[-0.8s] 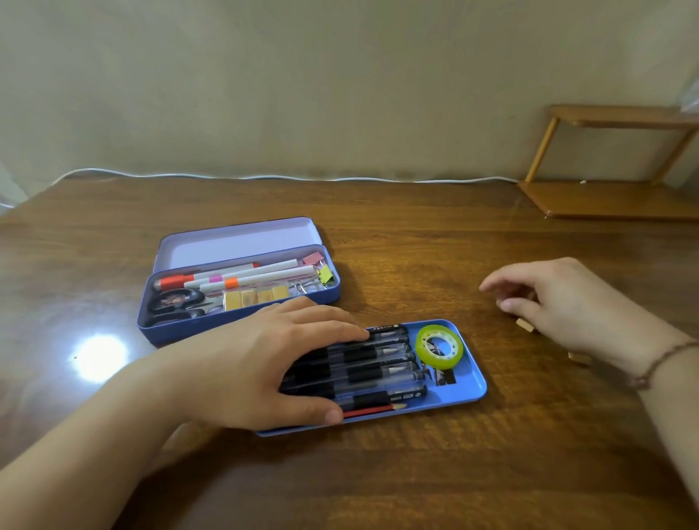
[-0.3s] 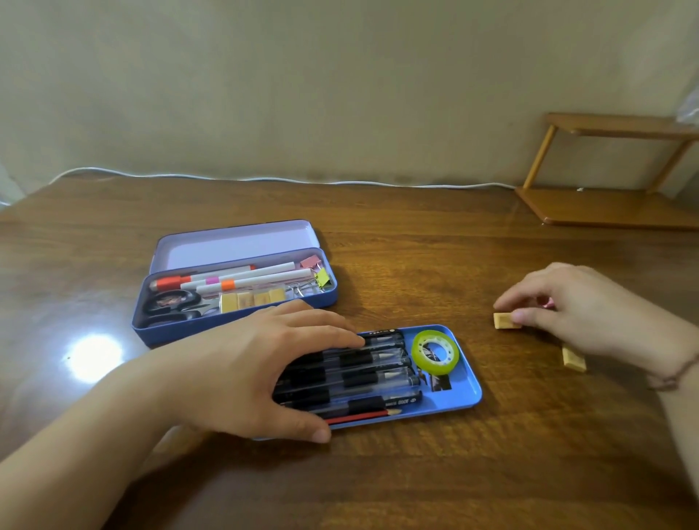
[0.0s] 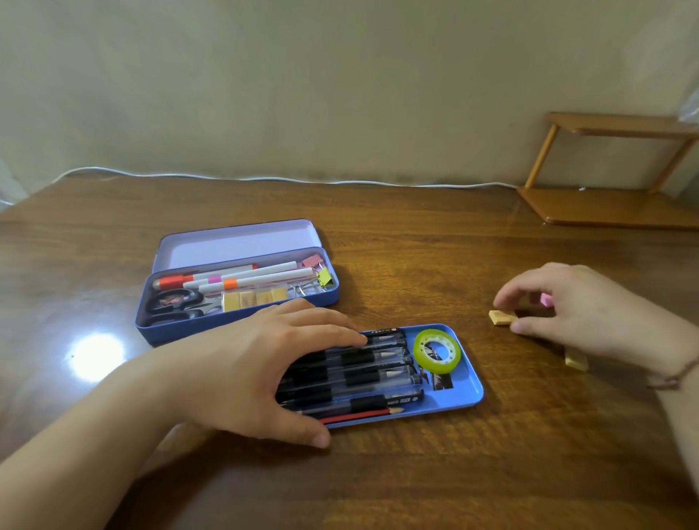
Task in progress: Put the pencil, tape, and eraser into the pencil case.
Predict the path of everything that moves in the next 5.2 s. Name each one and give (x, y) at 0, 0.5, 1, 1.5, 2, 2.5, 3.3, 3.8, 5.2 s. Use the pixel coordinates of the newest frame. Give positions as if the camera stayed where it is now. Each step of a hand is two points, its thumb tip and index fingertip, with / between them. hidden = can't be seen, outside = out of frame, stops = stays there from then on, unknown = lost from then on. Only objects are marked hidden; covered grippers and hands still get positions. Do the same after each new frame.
yellow eraser: (502, 318) (431, 379) stops
yellow eraser: (576, 358) (575, 357) (574, 355) (574, 353) (458, 374) (457, 382) stops
pink eraser: (547, 299) (547, 299) (547, 299) (547, 299) (547, 299) (547, 299) (547, 299) (546, 301) (435, 392)
right hand: (504, 332)/(493, 312) (439, 394)/(430, 382) (426, 385)/(419, 370) (565, 386)/(551, 345) (460, 400)/(450, 371) (463, 411)/(450, 395) (458, 415)/(431, 391) (540, 313)/(525, 295) (443, 407)/(429, 397)

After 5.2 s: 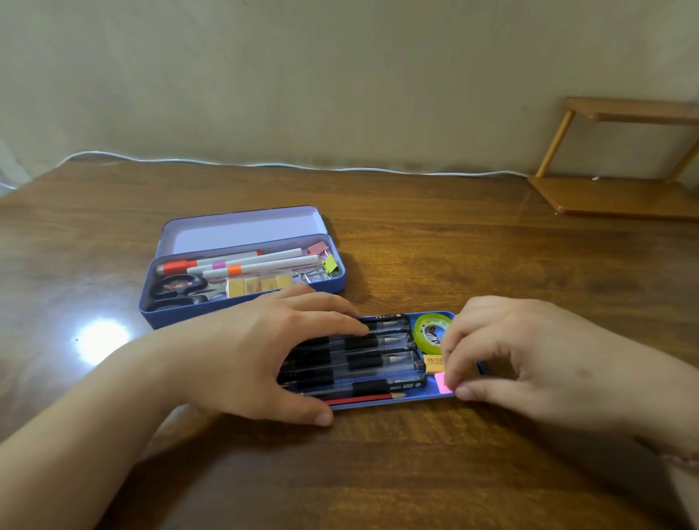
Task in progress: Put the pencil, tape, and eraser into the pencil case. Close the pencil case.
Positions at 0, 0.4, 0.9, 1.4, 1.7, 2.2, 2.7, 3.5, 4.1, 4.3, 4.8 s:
yellow eraser: (434, 363) (434, 363) (434, 363) (434, 362) (437, 363) (410, 338) (294, 250) (302, 262) (306, 263) stops
yellow eraser: (471, 376) (471, 376) (469, 368) (466, 369) (464, 369) (438, 340) (314, 248) (320, 262) (324, 263) stops
pink eraser: (443, 382) (455, 385) (454, 382) (454, 382) (449, 381) (420, 353) (298, 258) (307, 271) (311, 273) stops
blue tray with pens and tape: (370, 364) (370, 364) (370, 364) (370, 364) (363, 362) (323, 340) (225, 254) (236, 267) (241, 269) (244, 271) (249, 268)
left hand: (339, 424)/(379, 322) (340, 424)/(377, 324) (340, 423)/(376, 322) (338, 422)/(377, 322) (311, 432)/(352, 307) (233, 410)/(268, 275) (143, 302)/(152, 217) (160, 310)/(165, 231) (201, 262)/(205, 220) (192, 262)/(202, 220) (142, 215)/(154, 211)
right hand: (451, 399)/(438, 388) (447, 422)/(423, 392) (480, 375)/(456, 357) (434, 365)/(413, 356) (435, 426)/(391, 291) (390, 394)/(366, 233) (275, 284)/(254, 170) (284, 291)/(264, 207) (245, 249)/(250, 219) (249, 258)/(250, 225) (291, 194)/(308, 185)

